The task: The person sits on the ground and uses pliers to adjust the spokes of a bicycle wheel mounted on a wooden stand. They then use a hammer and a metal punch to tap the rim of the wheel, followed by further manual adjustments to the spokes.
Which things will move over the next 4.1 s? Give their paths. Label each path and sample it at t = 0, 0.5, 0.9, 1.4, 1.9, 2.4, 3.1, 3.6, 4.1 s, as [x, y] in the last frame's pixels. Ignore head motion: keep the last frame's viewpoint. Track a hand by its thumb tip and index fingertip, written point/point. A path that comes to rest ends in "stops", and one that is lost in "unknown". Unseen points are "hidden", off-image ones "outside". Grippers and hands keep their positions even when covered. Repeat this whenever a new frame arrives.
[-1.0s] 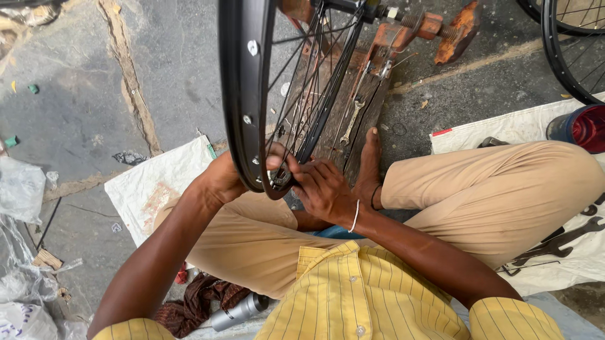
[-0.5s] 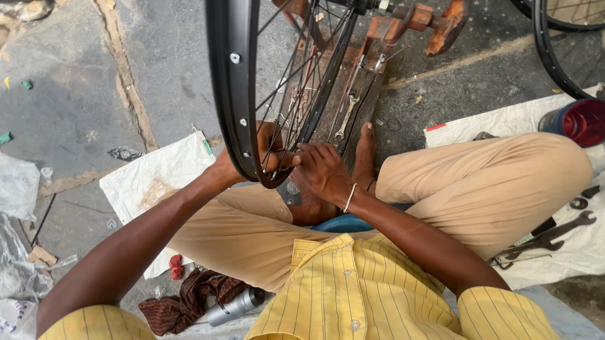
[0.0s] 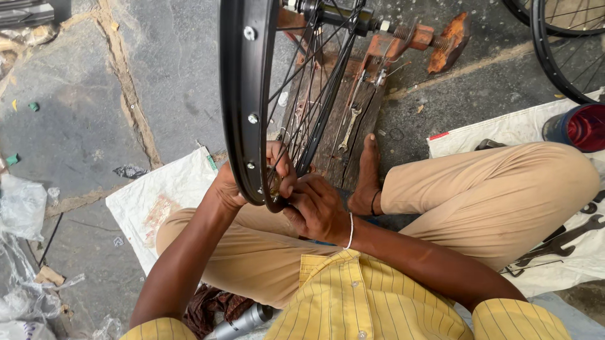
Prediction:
black spoked bicycle wheel: [282, 94] [271, 87] [279, 84] [259, 114] [274, 93] [259, 111] [255, 114] [254, 115] [250, 119]
small round metal spoke key: [275, 180] [278, 168] [268, 166] [206, 132] hidden hidden hidden [173, 157] [266, 197]
left hand: [256, 178]/[277, 170] [287, 175]/[272, 163] [259, 158]/[252, 139] [175, 92]/[190, 125] [264, 166]/[254, 155] [289, 165]/[269, 149] [278, 169]/[269, 163] [187, 114]/[172, 112] [283, 177]/[269, 162]
right hand: [283, 207]/[290, 195] [292, 181]/[295, 167] [286, 184]/[289, 171] [250, 86]/[275, 104] [329, 120]/[347, 128] [317, 108]/[340, 124] stops

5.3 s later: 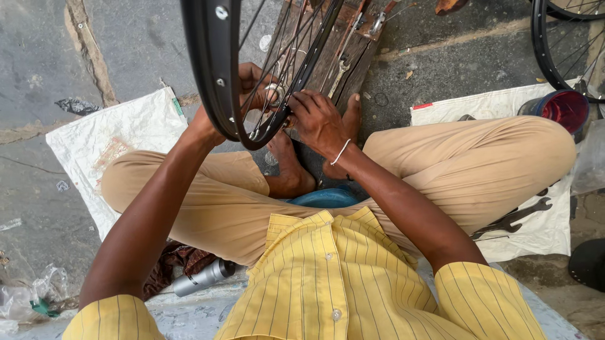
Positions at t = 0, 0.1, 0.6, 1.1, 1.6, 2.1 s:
small round metal spoke key: [274, 93] [272, 93] [277, 94] [279, 97] [275, 106] [273, 107]
left hand: [274, 90]/[272, 82] [275, 89]/[274, 82] [279, 92]/[271, 87] [279, 95]/[274, 86] [274, 108]/[262, 98] [275, 116]/[268, 100]

